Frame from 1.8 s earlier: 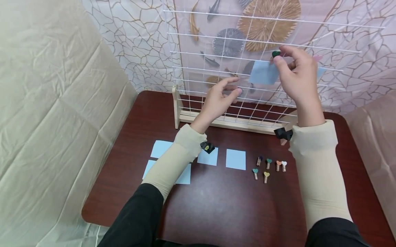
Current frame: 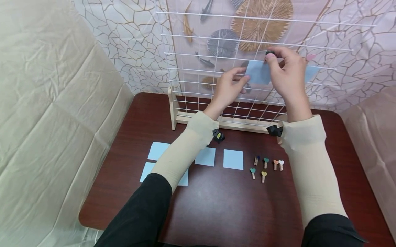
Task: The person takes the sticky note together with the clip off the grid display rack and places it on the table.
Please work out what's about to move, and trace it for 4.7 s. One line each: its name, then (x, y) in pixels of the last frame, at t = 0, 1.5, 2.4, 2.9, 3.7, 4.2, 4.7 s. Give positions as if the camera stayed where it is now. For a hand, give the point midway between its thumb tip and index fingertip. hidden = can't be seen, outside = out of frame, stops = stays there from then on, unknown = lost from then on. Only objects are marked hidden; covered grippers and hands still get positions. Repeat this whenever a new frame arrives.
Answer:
light blue sticky note: (259, 73) (259, 72) (256, 79) (248, 88) (236, 101) (231, 109) (222, 115)
dark green heart clip: (269, 54) (269, 55) (270, 57) (278, 63) (283, 83) (285, 91) (287, 107)
left hand: (252, 74) (250, 74) (247, 81) (238, 90) (227, 104) (224, 111) (215, 117)
right hand: (271, 52) (271, 52) (273, 53) (283, 60) (288, 79) (291, 88) (294, 102)

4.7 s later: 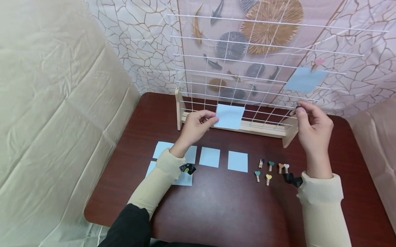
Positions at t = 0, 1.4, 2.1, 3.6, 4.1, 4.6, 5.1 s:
light blue sticky note: (229, 117) (213, 139) (212, 150) (208, 172) (208, 176) stops
dark green heart clip: (295, 110) (295, 133) (292, 142) (280, 168) (279, 170) (277, 176) (277, 177)
left hand: (222, 118) (208, 141) (206, 151) (204, 170) (202, 173) stops
right hand: (302, 105) (300, 129) (298, 138) (285, 162) (283, 165) (280, 171) (279, 172)

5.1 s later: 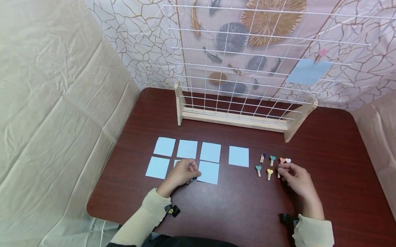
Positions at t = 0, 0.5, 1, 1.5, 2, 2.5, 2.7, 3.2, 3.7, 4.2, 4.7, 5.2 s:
left hand: (203, 172) (203, 172) (204, 171) (212, 155) (226, 133) (241, 122) (244, 119) (247, 111) (255, 108) (263, 106) (270, 99) (278, 90)
right hand: (281, 167) (280, 168) (281, 164) (293, 143) (304, 118) (309, 97) (313, 91) (327, 75) (327, 67) (329, 64) (329, 62) (323, 57)

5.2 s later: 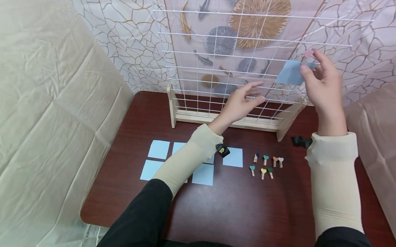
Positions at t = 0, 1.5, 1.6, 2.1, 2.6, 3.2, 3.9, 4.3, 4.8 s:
light blue sticky note: (293, 73) (294, 73) (294, 73) (294, 73) (293, 73) (293, 76) (288, 86) (283, 90) (278, 98)
pink heart clip: (307, 56) (307, 55) (307, 55) (307, 55) (308, 55) (310, 56) (312, 68) (312, 73) (313, 83)
left hand: (267, 91) (286, 75) (285, 75) (285, 76) (285, 76) (284, 79) (275, 87) (272, 91) (268, 100)
right hand: (308, 58) (306, 54) (307, 54) (307, 55) (307, 54) (310, 54) (312, 65) (311, 72) (311, 81)

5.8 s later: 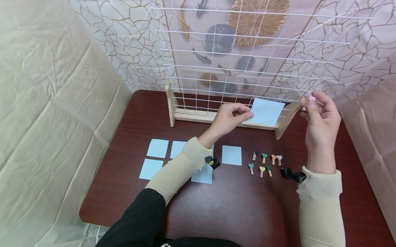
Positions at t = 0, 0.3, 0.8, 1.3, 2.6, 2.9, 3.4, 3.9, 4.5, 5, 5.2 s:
light blue sticky note: (265, 113) (262, 118) (255, 124) (247, 133) (239, 153) (238, 155) (235, 165) (233, 171) (232, 175) stops
pink heart clip: (310, 101) (308, 108) (304, 117) (301, 125) (295, 138) (294, 142) (292, 148) (291, 155) (286, 164) (280, 167) (280, 168)
left hand: (255, 114) (252, 119) (246, 126) (239, 135) (234, 153) (233, 156) (230, 164) (230, 167) (229, 168) (229, 174) (228, 174)
right hand: (312, 96) (311, 103) (308, 111) (305, 120) (300, 133) (299, 137) (299, 144) (297, 152) (290, 158) (283, 163) (283, 164)

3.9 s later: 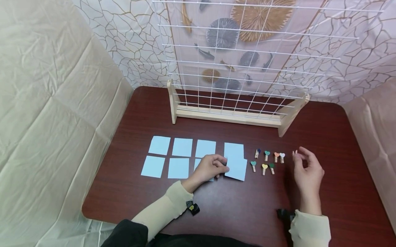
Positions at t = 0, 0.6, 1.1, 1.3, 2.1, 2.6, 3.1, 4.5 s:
pink heart clip: (295, 154) (289, 162) (283, 165) (283, 166) (279, 169) stops
left hand: (232, 165) (231, 165) (231, 172) (230, 172) (230, 174) (230, 175) (230, 176) (191, 151)
right hand: (301, 150) (294, 157) (287, 161) (286, 162) (282, 165) (281, 165) (281, 164) (286, 160)

